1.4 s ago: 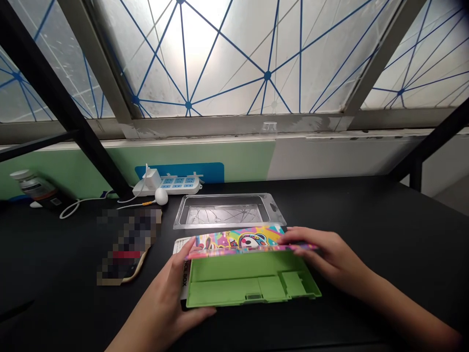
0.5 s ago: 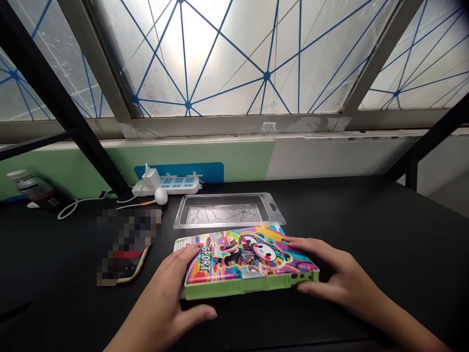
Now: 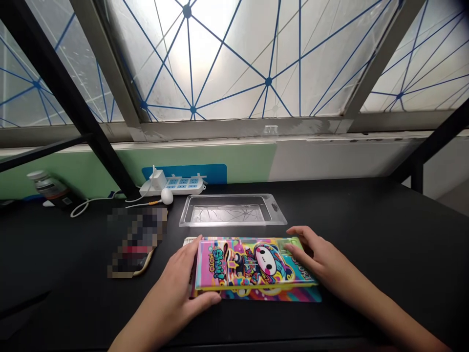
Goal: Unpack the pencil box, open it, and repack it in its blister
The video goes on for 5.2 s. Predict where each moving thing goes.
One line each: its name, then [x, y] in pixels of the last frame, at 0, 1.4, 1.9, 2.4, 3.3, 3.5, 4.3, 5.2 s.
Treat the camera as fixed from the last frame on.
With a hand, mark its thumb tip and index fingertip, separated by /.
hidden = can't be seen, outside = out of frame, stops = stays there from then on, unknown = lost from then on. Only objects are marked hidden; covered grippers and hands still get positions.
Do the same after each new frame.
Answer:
green pencil box with cartoon lids: [253, 265] [250, 266] [251, 264] [250, 265] [234, 207] [233, 209] [223, 208] [223, 208]
colorful printed backing card: [253, 294] [253, 294] [253, 294] [253, 294] [253, 294] [253, 294] [244, 260] [257, 291]
left hand: [209, 286]/[203, 239] [206, 292]/[203, 242] [192, 270]/[197, 238] [205, 289]/[192, 233] [211, 219]/[206, 199] [210, 220]/[204, 201] [216, 220]/[213, 209] [213, 218]/[214, 208]
right hand: [287, 242]/[286, 239] outside/[292, 330] [307, 294]/[291, 247] [298, 276]/[293, 238] [262, 219]/[261, 202] [263, 217]/[259, 206] [250, 255]/[249, 235] [264, 250]/[278, 251]

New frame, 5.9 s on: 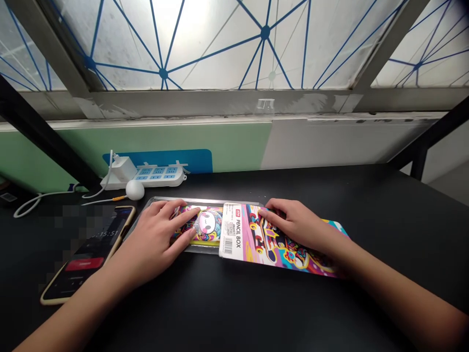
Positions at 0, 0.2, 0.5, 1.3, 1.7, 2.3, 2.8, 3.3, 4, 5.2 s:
green pencil box with cartoon lids: [200, 226] [202, 228] [203, 229] [197, 234] [216, 243] [227, 240] hidden hidden [216, 217] [225, 228]
clear plastic blister tray: [205, 229] [208, 229] [210, 230] [204, 236] [222, 244] [232, 242] hidden hidden [218, 218] [231, 230]
colorful printed backing card: [284, 238] [302, 239] [314, 237] [300, 239] [296, 240] [267, 239] [242, 240] [238, 242] [219, 232] [232, 244]
left hand: [193, 228]/[200, 209] [193, 231]/[202, 211] [192, 233]/[200, 211] [197, 234]/[204, 216] [189, 223]/[195, 204] [147, 217]/[171, 190] [176, 216]/[164, 190] [175, 210]/[158, 192] [142, 211]/[168, 213] [189, 243]/[204, 210]
right hand: [262, 209]/[268, 218] [271, 212]/[283, 222] [282, 211]/[297, 220] [269, 209]/[281, 219] [267, 212]/[276, 220] [234, 226]/[238, 207] [241, 218]/[243, 206] [251, 221]/[259, 217] [272, 226]/[273, 228] [262, 225]/[259, 202]

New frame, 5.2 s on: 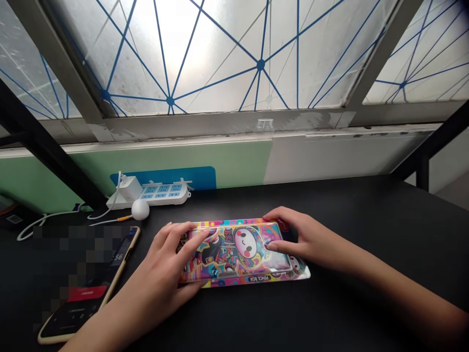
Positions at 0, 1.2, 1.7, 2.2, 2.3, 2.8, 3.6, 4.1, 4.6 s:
green pencil box with cartoon lids: [233, 251] hidden hidden hidden hidden hidden [197, 258] [226, 241] [221, 239]
clear plastic blister tray: [239, 253] hidden hidden hidden hidden hidden [196, 262] [231, 243] [227, 240]
colorful printed backing card: [240, 268] [234, 232] [232, 239] [238, 240] [236, 239] [241, 240] [275, 239] [311, 240] [319, 235]
left hand: [195, 268]/[211, 232] [202, 267]/[207, 226] [202, 269]/[203, 226] [201, 269]/[201, 224] [201, 269]/[200, 224] [201, 268]/[200, 223] [207, 273]/[211, 232] [192, 263]/[208, 234] [181, 258]/[199, 230]
right hand: [271, 246]/[266, 220] [258, 279]/[241, 235] [269, 299]/[244, 235] [264, 291]/[247, 239] [258, 291]/[243, 238] [251, 295]/[235, 242] [257, 295]/[242, 239] [279, 271]/[265, 238] [271, 253]/[249, 231]

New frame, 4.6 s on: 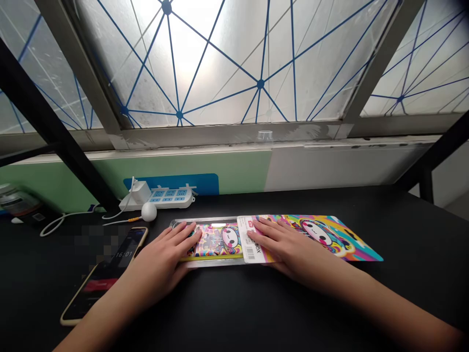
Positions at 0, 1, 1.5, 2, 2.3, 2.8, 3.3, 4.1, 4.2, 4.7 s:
green pencil box with cartoon lids: [221, 242] [223, 227] [222, 227] [222, 226] [222, 226] [219, 226] [231, 295] [236, 296] [238, 298] [235, 281]
clear plastic blister tray: [227, 242] [229, 230] [221, 227] stops
colorful printed backing card: [306, 239] [242, 308] [214, 285] [210, 282] stops
left hand: [185, 258]/[201, 233] [202, 234]/[204, 231] [204, 233]/[205, 222] [204, 233]/[205, 222] [205, 233]/[205, 219] [195, 228]/[194, 205] [171, 310]/[189, 298] [175, 320]/[168, 250] [175, 326]/[168, 250] [176, 316]/[179, 265]
right hand: [268, 256]/[248, 235] outside/[183, 298] [186, 301]/[185, 296] [241, 231]/[239, 214] [244, 237]/[240, 216] [244, 231]/[241, 211] [289, 314]/[265, 305] [284, 261]/[275, 260] [285, 246]/[282, 261] [291, 321]/[271, 266]

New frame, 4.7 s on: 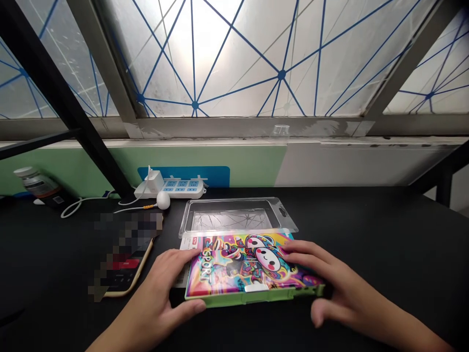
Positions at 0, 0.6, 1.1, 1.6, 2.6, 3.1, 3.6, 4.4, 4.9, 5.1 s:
green pencil box with cartoon lids: [251, 268] [260, 274] [252, 272] [251, 265] [253, 265] [249, 218] [238, 216] [231, 213] stops
colorful printed backing card: [238, 240] [238, 240] [238, 240] [238, 240] [238, 240] [238, 240] [238, 240] [246, 271] [255, 290] [265, 292]
left hand: [195, 295]/[197, 250] [197, 281]/[202, 253] [199, 296]/[201, 245] [199, 292]/[196, 239] [184, 277]/[195, 243] [209, 241]/[198, 200] [205, 230]/[202, 210] [231, 236]/[223, 212] [228, 238]/[226, 210] [225, 233]/[224, 213]
right hand: [305, 307]/[287, 256] [294, 255]/[287, 251] [253, 262]/[250, 248] [249, 248]/[248, 244] [304, 276]/[298, 242] [292, 242]/[293, 209] [277, 225]/[268, 212] [271, 325]/[250, 279] [263, 267]/[267, 256] [272, 266]/[280, 260]

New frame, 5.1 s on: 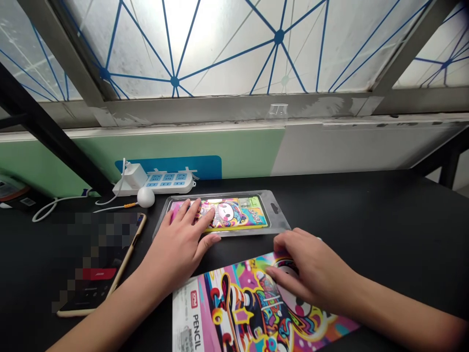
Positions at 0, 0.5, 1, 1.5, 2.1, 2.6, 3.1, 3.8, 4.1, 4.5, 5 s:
green pencil box with cartoon lids: [218, 214] [210, 230] [218, 237] [217, 237] [242, 257] [253, 244] hidden hidden hidden [259, 229] [250, 245]
clear plastic blister tray: [224, 215] [216, 232] [224, 240] [224, 238] [246, 258] [258, 246] hidden hidden hidden [258, 230] [254, 248]
colorful printed backing card: [260, 306] [312, 237] [323, 239] [335, 236] [318, 257] [327, 244] [257, 245] [261, 252] [261, 251] [256, 253] [254, 273]
left hand: [215, 232]/[215, 210] [217, 240]/[220, 218] [220, 247]/[225, 221] [219, 248]/[224, 223] [231, 255]/[241, 243] [181, 204]/[194, 198] [174, 205]/[193, 198] [197, 218]/[187, 202] [187, 204]/[200, 212] [196, 218]/[207, 224] [222, 266]/[225, 229]
right hand: [268, 269]/[278, 261] [299, 211]/[306, 216] [291, 209]/[294, 217] [305, 210]/[307, 213] [280, 227]/[284, 225] [299, 232]/[292, 212] [222, 238]/[228, 218] [281, 226]/[283, 218] [289, 232]/[293, 218] [305, 242]/[311, 241] [287, 268]/[283, 276]

